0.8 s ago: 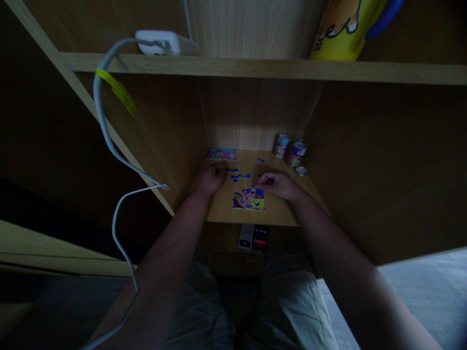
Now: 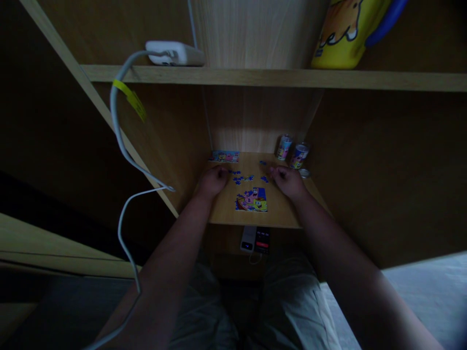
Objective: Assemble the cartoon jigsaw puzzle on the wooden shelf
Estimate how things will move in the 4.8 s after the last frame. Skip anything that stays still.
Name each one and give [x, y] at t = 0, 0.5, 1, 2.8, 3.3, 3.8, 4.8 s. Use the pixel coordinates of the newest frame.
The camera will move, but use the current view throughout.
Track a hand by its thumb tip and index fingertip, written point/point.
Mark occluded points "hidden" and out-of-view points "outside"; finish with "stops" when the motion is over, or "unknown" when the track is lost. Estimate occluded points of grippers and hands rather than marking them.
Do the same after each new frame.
left hand: [226, 171]/[229, 173] [239, 181]/[236, 183] [240, 184]/[237, 184] [237, 179]/[237, 180] [218, 173]/[221, 171] [227, 175]/[231, 176] [234, 179]/[236, 180]
right hand: [270, 169]/[273, 180] [270, 169]/[273, 180] [269, 170]/[272, 181] [292, 157]/[280, 174] [297, 155]/[285, 171] stops

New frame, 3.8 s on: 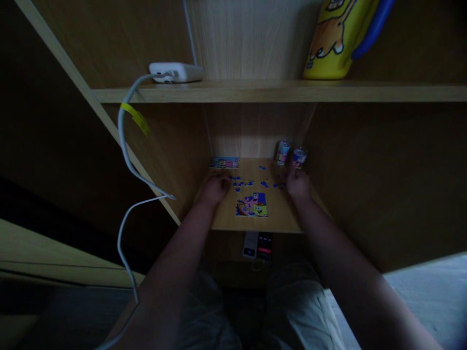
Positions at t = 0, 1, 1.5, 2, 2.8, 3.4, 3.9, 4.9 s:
small blue jigsaw piece: hidden hidden hidden hidden [281, 187] [279, 184] [276, 182] [263, 185]
right hand: [293, 161]/[283, 177] [293, 161]/[284, 177] [321, 161]/[296, 169] [290, 177]/[293, 178] [282, 177]/[288, 180] [280, 181]/[281, 179] [279, 182]/[279, 180] [266, 185]/[262, 184]

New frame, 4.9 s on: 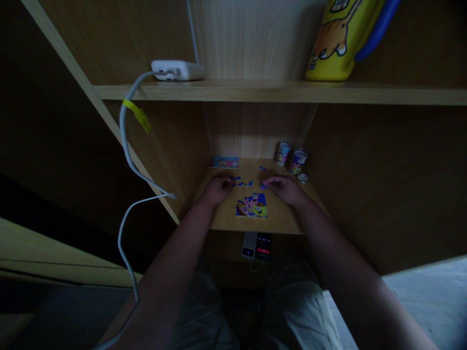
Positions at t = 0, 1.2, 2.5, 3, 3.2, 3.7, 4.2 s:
left hand: [233, 182]/[234, 186] [220, 179]/[224, 177] [229, 183]/[228, 184] [226, 182]/[228, 183] [227, 182]/[227, 183] [230, 183]/[229, 181] [227, 178]/[227, 176]
right hand: [266, 185]/[262, 184] [270, 185]/[266, 185] [279, 174]/[280, 177] stops

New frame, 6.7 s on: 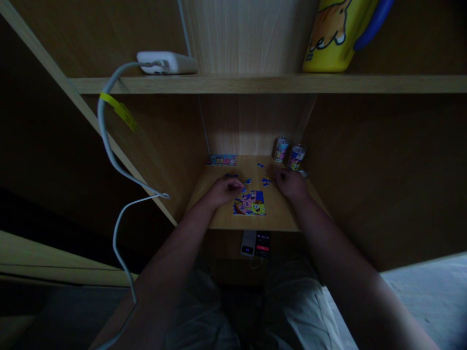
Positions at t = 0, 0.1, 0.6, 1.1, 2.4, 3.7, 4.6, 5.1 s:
left hand: [245, 190]/[243, 189] [244, 188]/[241, 188] [242, 187]/[241, 185] [242, 188]/[240, 188] [229, 178]/[231, 179] [235, 182]/[237, 176] [231, 182]/[233, 176] [230, 182]/[232, 176]
right hand: [275, 172]/[276, 177] [275, 172]/[276, 177] [276, 172]/[277, 177] [284, 168]/[285, 174] [274, 172]/[275, 178] [278, 170]/[275, 171] [302, 168]/[295, 165] [282, 177]/[284, 179]

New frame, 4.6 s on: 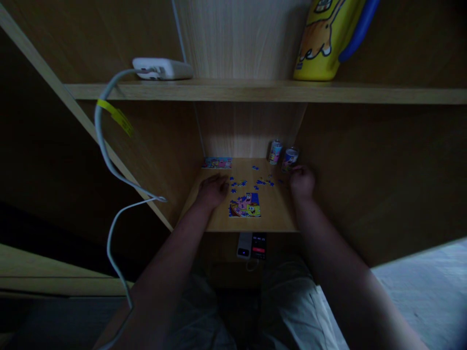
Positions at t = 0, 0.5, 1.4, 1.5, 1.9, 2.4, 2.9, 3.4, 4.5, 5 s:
right hand: [296, 171]/[288, 168] [276, 179]/[279, 181] [281, 199]/[280, 189] [280, 198]/[281, 187] [267, 199]/[268, 184] [261, 188]/[265, 177] [258, 185]/[262, 174] [257, 186]/[256, 183] [260, 185]/[262, 182] [261, 185]/[261, 186]

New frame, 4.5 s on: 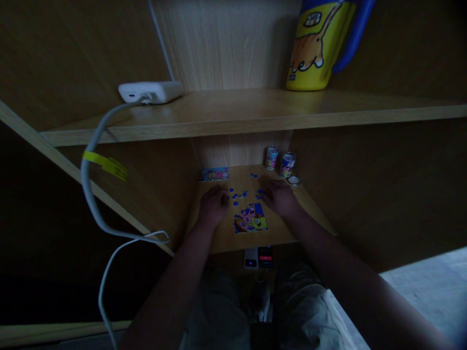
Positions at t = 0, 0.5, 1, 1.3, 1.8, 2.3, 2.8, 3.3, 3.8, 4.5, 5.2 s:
left hand: [225, 196]/[229, 194] [225, 196]/[229, 195] [222, 197]/[225, 192] [216, 197]/[219, 190] [215, 195]/[219, 189] [210, 194]/[215, 188] [204, 196]/[210, 188] [202, 199]/[210, 193] [212, 187]/[213, 187] [219, 186]/[219, 187] [219, 185]/[218, 187]
right hand: [262, 194]/[263, 191] [262, 194]/[262, 194] [263, 194]/[263, 194] [261, 195]/[264, 194] [265, 192]/[263, 193] [266, 195]/[259, 193] [266, 199]/[259, 200] [277, 188]/[272, 187] [276, 172]/[270, 172] [278, 185]/[279, 184] [250, 199]/[248, 192]

